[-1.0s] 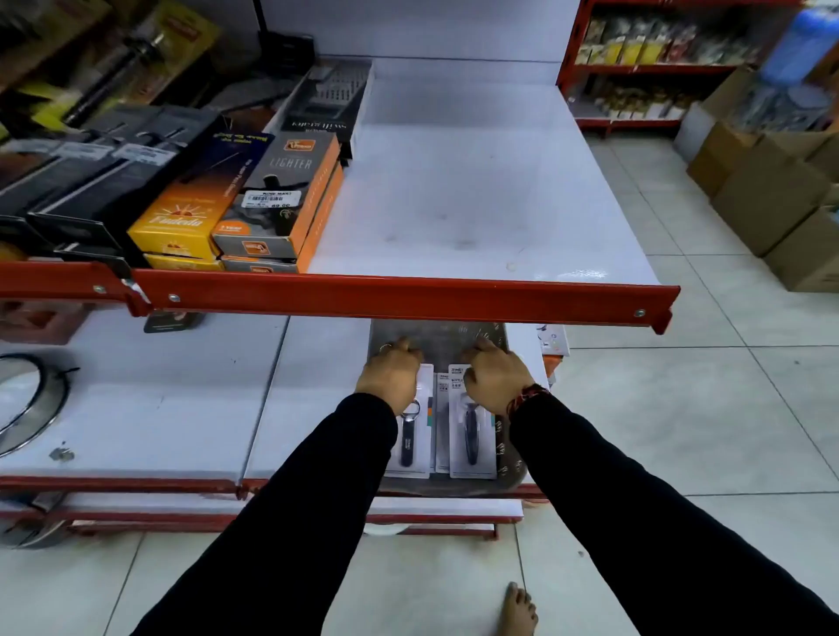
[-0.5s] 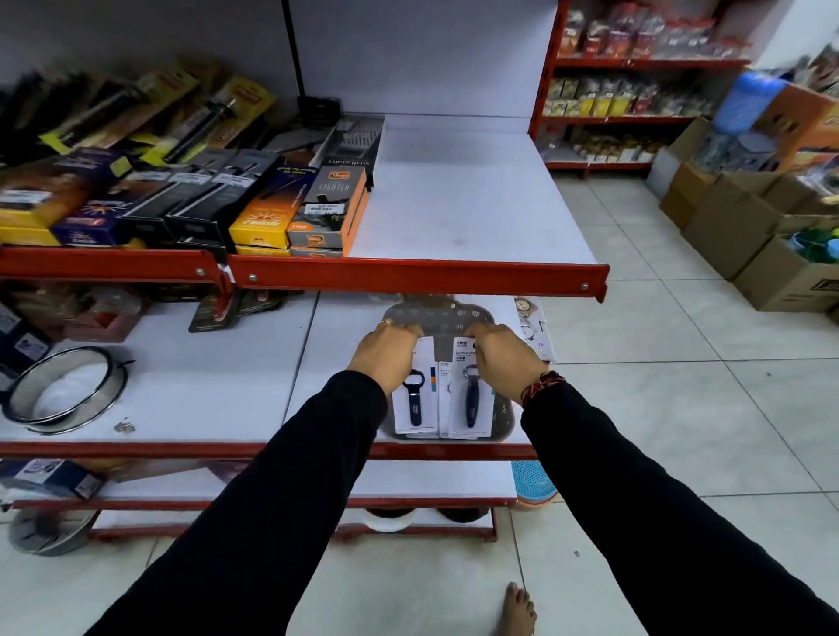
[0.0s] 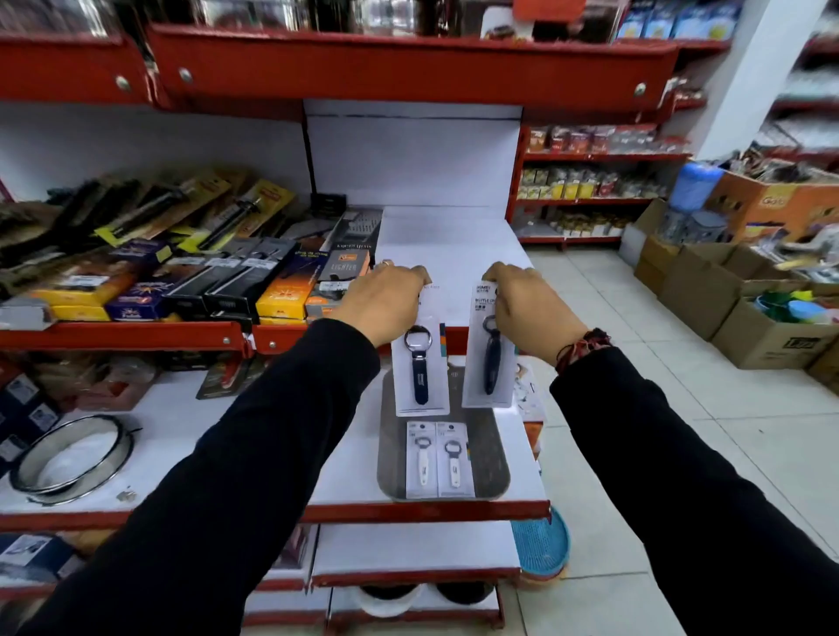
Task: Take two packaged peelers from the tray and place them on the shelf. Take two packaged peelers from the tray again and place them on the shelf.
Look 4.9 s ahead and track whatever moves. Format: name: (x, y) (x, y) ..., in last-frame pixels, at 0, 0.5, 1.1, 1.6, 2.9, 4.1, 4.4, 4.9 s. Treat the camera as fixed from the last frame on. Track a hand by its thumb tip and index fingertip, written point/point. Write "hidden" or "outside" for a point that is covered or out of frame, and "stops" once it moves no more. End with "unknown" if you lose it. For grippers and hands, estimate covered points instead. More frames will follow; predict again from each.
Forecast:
packaged black-handled peeler: (419, 357) (401, 257) (400, 304) (401, 307) (401, 307) (401, 307) (401, 307) hidden
packaged dark grey-handled peeler: (492, 348) (463, 263) (443, 307) stops
packaged white-handled peeler: (422, 459) (422, 459) (422, 459) (422, 459) (423, 459) (420, 442) (441, 427) (472, 297)
packaged white-handled peeler: (454, 459) (454, 459) (454, 459) (454, 459) (454, 456) (474, 442) (500, 427) (549, 290)
left hand: (396, 286)/(420, 272) (382, 201)/(397, 193) (392, 272)/(406, 259) (408, 276)/(409, 257) (423, 422)/(426, 409) (412, 413)/(419, 390) (430, 383)/(441, 360) (468, 246)/(478, 217)
right hand: (503, 301)/(490, 285) (469, 237)/(462, 213) (446, 279)/(433, 263) (452, 269)/(447, 256) (461, 426)/(456, 408) (487, 401)/(477, 394) (517, 376)/(503, 370) (575, 231)/(564, 234)

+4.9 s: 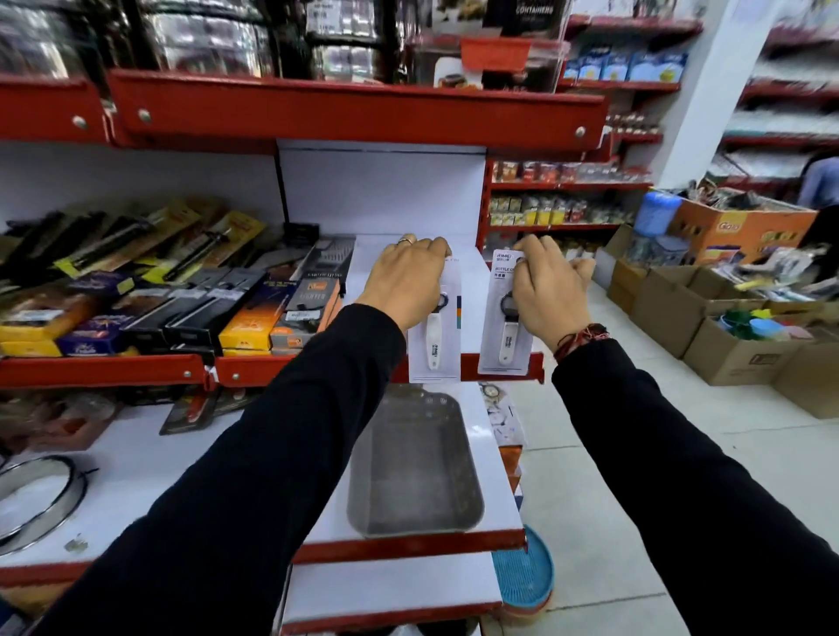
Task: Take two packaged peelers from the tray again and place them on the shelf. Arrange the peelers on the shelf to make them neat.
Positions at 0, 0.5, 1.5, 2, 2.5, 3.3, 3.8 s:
packaged white-handled peeler: (434, 323) (456, 310) (453, 334) hidden hidden (449, 332) (448, 330)
packaged white-handled peeler: (507, 315) (501, 302) (495, 335) hidden hidden (495, 332) (492, 329)
left hand: (430, 273)/(439, 245) (446, 277)/(448, 260) (408, 297)/(419, 283) (365, 341)/(376, 323) (376, 330)/(383, 313) (464, 346)/(453, 319) (463, 335)/(450, 312)
right hand: (530, 259)/(521, 261) (504, 256)/(500, 263) (470, 291)/(463, 294) (414, 341)/(406, 320) (419, 326)/(416, 301) (488, 336)/(481, 319) (487, 325)/(482, 309)

